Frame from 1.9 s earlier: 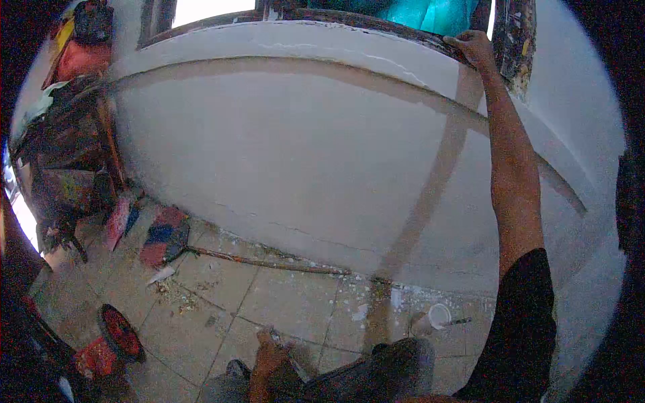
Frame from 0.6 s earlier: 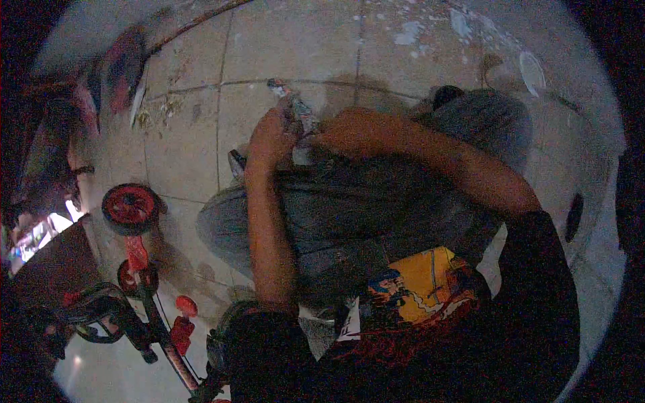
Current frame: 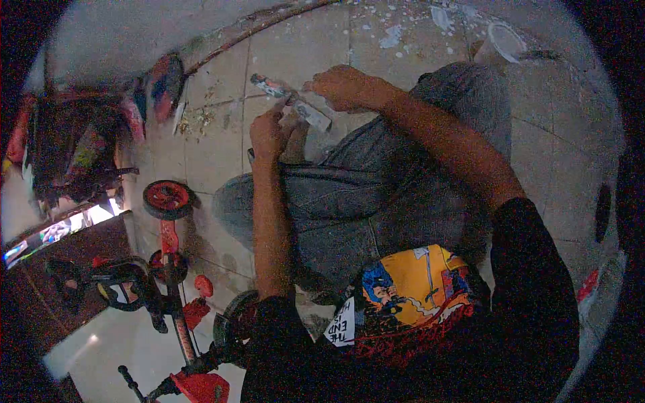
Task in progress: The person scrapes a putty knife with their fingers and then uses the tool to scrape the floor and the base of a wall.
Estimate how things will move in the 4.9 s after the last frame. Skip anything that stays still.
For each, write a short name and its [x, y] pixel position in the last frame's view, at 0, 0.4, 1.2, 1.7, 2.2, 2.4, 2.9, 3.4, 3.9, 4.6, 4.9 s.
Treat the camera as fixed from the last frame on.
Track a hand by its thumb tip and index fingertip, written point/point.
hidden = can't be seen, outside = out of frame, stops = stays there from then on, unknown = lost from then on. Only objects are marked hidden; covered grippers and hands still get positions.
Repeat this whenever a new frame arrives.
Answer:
paint-stained putty knife: [289, 100] [287, 91] [298, 75] [314, 114] [326, 120] [333, 127] [333, 128] [311, 116] [314, 119] [313, 115] [309, 112]
left hand: [302, 120]/[288, 99] [298, 110]/[278, 85] [296, 114]/[290, 101] [303, 116]/[301, 105] [318, 131]/[322, 115] [324, 133]/[327, 115] [324, 140]/[322, 121] [309, 139]/[304, 122] [312, 138]/[307, 122] [311, 125]/[309, 117] [309, 127]/[306, 117]
right hand: [332, 97]/[310, 87] [315, 111]/[301, 91] [293, 65]/[301, 49] [336, 131]/[323, 120] [329, 154]/[330, 151] [336, 165]/[336, 160] [340, 167]/[341, 162] [326, 152]/[327, 148] [324, 150]/[325, 146] [322, 141]/[323, 136] [315, 136]/[316, 129]

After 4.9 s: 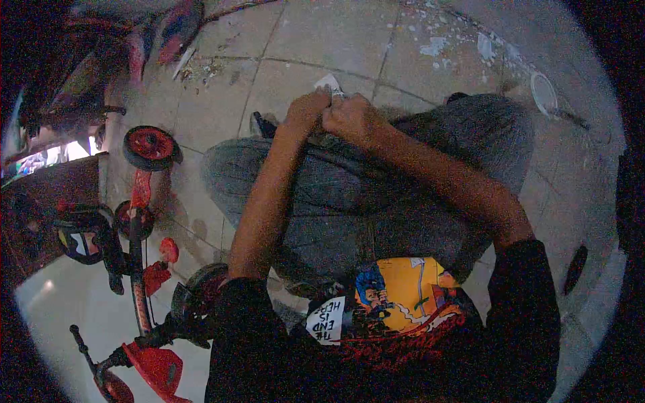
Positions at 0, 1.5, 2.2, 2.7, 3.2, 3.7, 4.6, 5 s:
paint-stained putty knife: [333, 91] [331, 95] [336, 99] [332, 91] [330, 93] [329, 95] [359, 74] [410, 39]
left hand: [325, 105]/[324, 95] [327, 112]/[325, 91] [328, 116]/[327, 92] [325, 106]/[324, 86] [324, 110]/[323, 100] [321, 110]/[320, 86] [348, 97]/[336, 80] [355, 108]/[346, 97]
right hand: [334, 116]/[337, 110] [340, 123]/[330, 114] [339, 126]/[337, 117] [338, 115]/[336, 106] [337, 118]/[331, 106] [337, 115]/[328, 100] [382, 78]/[372, 59] [412, 39]/[415, 32]

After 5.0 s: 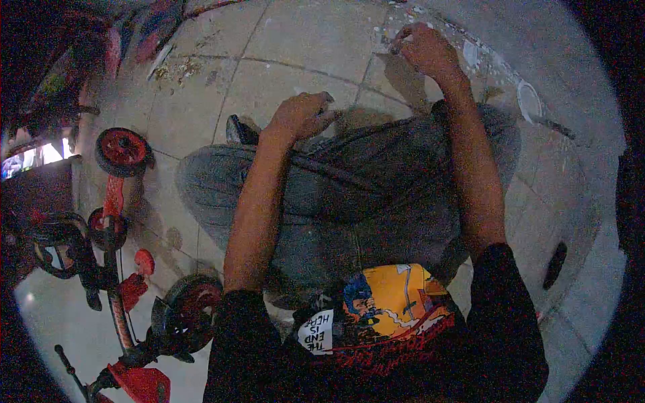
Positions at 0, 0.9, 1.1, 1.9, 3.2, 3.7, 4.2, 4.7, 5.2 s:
paint-stained putty knife: [397, 42] [392, 54] [388, 58] [376, 65] [375, 70] [375, 71] [374, 67] [378, 63] [310, 32]
left hand: [338, 111]/[327, 100] [336, 118]/[323, 107] [335, 119]/[323, 109] [325, 119]/[321, 107] [329, 122]/[320, 110] [327, 121]/[323, 110] [323, 96]/[316, 83] [243, 48]/[257, 40] [196, 62]/[231, 56]
right hand: [400, 43]/[403, 35] [399, 56]/[398, 44] [398, 68]/[395, 52] [372, 91]/[375, 83] [371, 96]/[373, 91] [364, 96]/[367, 97] [366, 98]/[367, 95] [393, 99]/[384, 82] [347, 67]/[339, 31]

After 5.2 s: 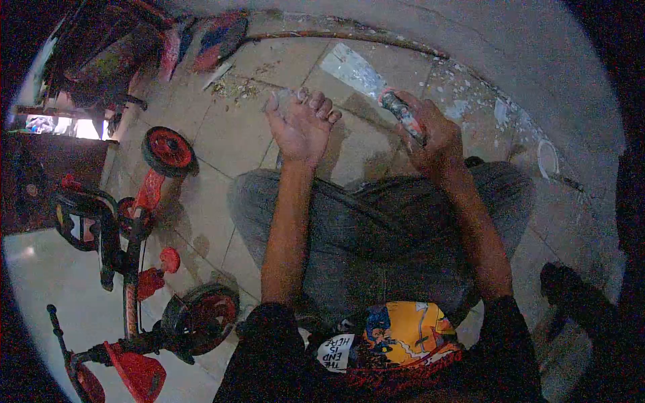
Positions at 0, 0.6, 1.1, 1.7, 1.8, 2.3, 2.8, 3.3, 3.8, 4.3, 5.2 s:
paint-stained putty knife: [375, 89] [373, 93] [373, 92] [370, 106] [373, 104] [368, 103] [393, 77] [383, 92] [371, 107] [367, 109] [384, 106]
left hand: [270, 92]/[303, 94] [300, 88]/[323, 83] [352, 113]/[332, 79] [359, 121]/[358, 99] [365, 118]/[362, 101] [366, 119]/[365, 106] [368, 117]/[365, 91] [384, 170]/[372, 95] [380, 173]/[367, 101] [379, 169]/[370, 100] [387, 149]/[316, 76]
right hand: [401, 125]/[398, 93] [398, 127]/[396, 94] [394, 123]/[397, 95] [389, 128]/[383, 97] [392, 126]/[385, 94] [392, 126]/[385, 95] [406, 111]/[405, 81] [399, 121]/[400, 91] [392, 131]/[386, 101] [391, 130]/[386, 103] [397, 130]/[406, 105]

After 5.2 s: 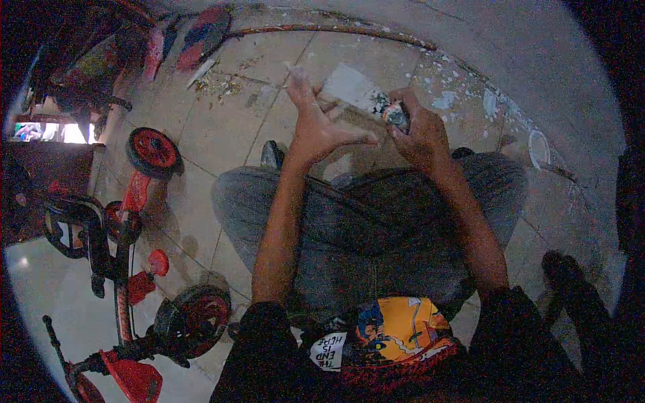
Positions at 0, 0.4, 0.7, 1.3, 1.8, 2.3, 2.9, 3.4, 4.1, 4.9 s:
paint-stained putty knife: [370, 98] [358, 116] [355, 116] [356, 114] [357, 113] [353, 112] [354, 112] [353, 112] [360, 107] [352, 142]
left hand: [373, 141]/[299, 69] [350, 107]/[269, 76] [351, 110]/[279, 79] [347, 108]/[283, 79] [354, 109]/[278, 74] [357, 111]/[286, 69] [359, 113]/[303, 69] [360, 116]/[288, 68] [366, 149]/[318, 76] [335, 178]/[343, 95]
right hand: [384, 122]/[392, 96] [366, 133]/[376, 114] [362, 134]/[375, 119] [361, 132]/[379, 119] [362, 131]/[378, 116] [362, 130]/[376, 114] [364, 130]/[377, 114] [365, 130]/[377, 115] [369, 126]/[379, 108] [368, 158]/[352, 127]

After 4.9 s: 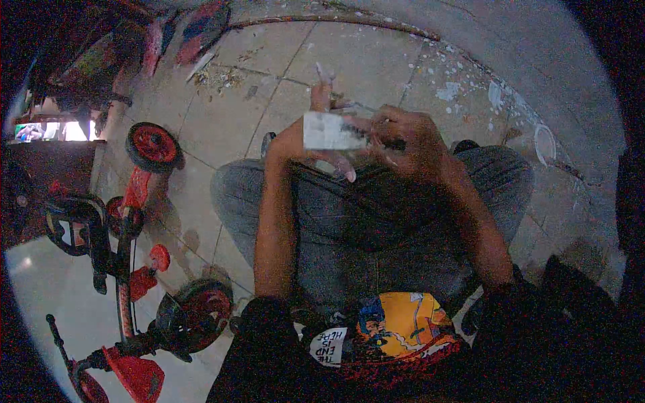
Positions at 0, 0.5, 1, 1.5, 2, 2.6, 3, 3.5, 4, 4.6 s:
paint-stained putty knife: [353, 134] [357, 129] [360, 130] [367, 142] [372, 106] [355, 113] [354, 121] [358, 137] [362, 124] [359, 135]
left hand: [336, 170]/[344, 85] [341, 179]/[358, 101] [344, 183]/[353, 91] [338, 182]/[328, 74] [347, 134]/[313, 57] [340, 77]/[323, 59] [338, 77]/[332, 90] [350, 87]/[342, 115] [355, 95]/[349, 115] [340, 84]/[350, 83]
right hand: [370, 150]/[352, 118] [374, 141]/[358, 107] [379, 143]/[363, 110] [385, 155]/[369, 119] [383, 130]/[383, 89] [377, 120]/[357, 102] [362, 136]/[350, 105] [355, 154]/[365, 114] [358, 143]/[370, 106] [357, 156]/[366, 113]

